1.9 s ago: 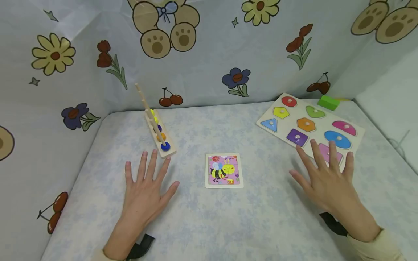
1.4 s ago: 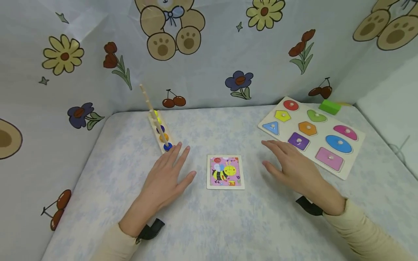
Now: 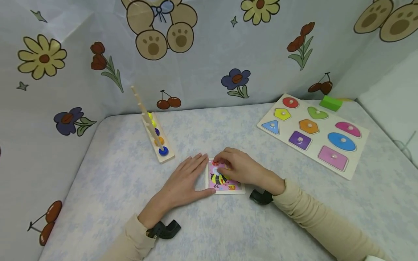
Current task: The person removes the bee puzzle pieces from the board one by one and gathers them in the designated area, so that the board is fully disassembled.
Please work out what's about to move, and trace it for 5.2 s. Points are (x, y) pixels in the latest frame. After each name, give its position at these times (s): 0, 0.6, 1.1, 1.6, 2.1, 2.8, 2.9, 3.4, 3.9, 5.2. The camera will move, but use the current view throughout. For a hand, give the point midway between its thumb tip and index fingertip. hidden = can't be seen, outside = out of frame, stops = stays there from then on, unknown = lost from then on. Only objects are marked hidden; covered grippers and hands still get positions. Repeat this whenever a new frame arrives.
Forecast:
pink corner puzzle piece with red flower: (214, 165) (214, 165) (214, 165) (214, 165) (213, 166) (216, 166) (216, 166) (221, 170) (233, 168) (247, 160)
right hand: (219, 167) (216, 167) (217, 166) (216, 166) (215, 166) (216, 167) (217, 168) (223, 173) (234, 170) (249, 163)

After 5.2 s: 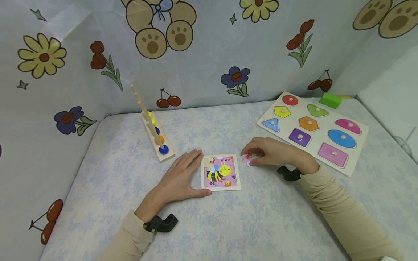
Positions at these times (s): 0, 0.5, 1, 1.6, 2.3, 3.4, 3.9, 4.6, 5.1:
pink edge puzzle piece with blue wing tip: (219, 162) (219, 162) (219, 162) (218, 162) (219, 162) (217, 163) (218, 162) (224, 160) (233, 161)
right hand: (249, 161) (243, 156) (230, 160) (222, 164) (221, 163) (219, 163) (220, 164) (226, 162) (235, 163)

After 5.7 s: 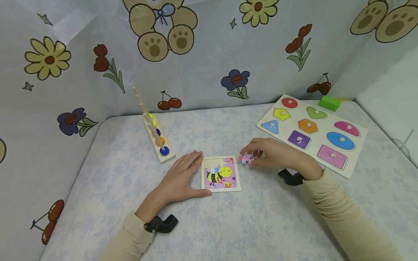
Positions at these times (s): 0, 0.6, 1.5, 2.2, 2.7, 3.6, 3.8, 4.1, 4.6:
pink edge puzzle piece with blue wing tip: (246, 159) (258, 157) (261, 160) stops
right hand: (248, 162) (259, 160) (264, 163) (255, 155) (240, 160) (230, 168) stops

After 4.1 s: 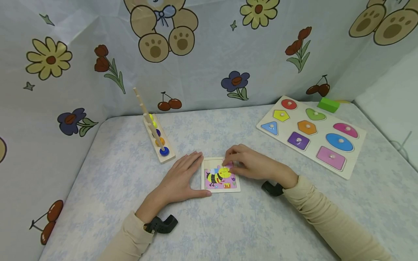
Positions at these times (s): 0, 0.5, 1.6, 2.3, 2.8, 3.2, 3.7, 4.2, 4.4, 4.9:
pink corner puzzle piece with yellow tab: (229, 164) (229, 165) (233, 161) (247, 158) (258, 159) (266, 158) (275, 161) stops
right hand: (229, 170) (229, 170) (233, 163) (248, 161) (258, 161) (267, 160) (275, 163) (278, 164) (277, 164) (273, 159)

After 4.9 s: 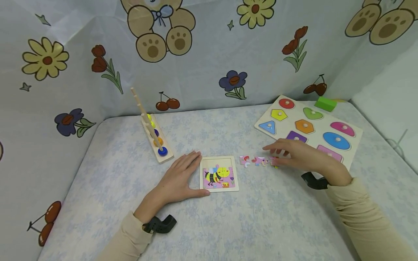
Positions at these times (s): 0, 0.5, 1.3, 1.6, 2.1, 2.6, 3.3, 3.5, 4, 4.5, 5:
right hand: (271, 158) (253, 159) (226, 163) (217, 169) (213, 174) stops

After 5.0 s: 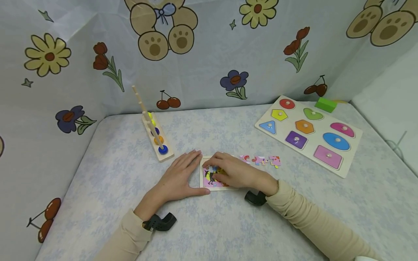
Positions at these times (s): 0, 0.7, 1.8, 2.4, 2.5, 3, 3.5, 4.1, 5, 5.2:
puzzle piece with striped bee tail: (210, 173) (210, 172) (211, 169) (219, 171) (220, 171) (229, 171) (236, 170) (244, 171) (247, 173) (247, 173)
right hand: (210, 173) (212, 172) (214, 171) (224, 171) (225, 171) (234, 173) (242, 172) (249, 173) (253, 175) (253, 175)

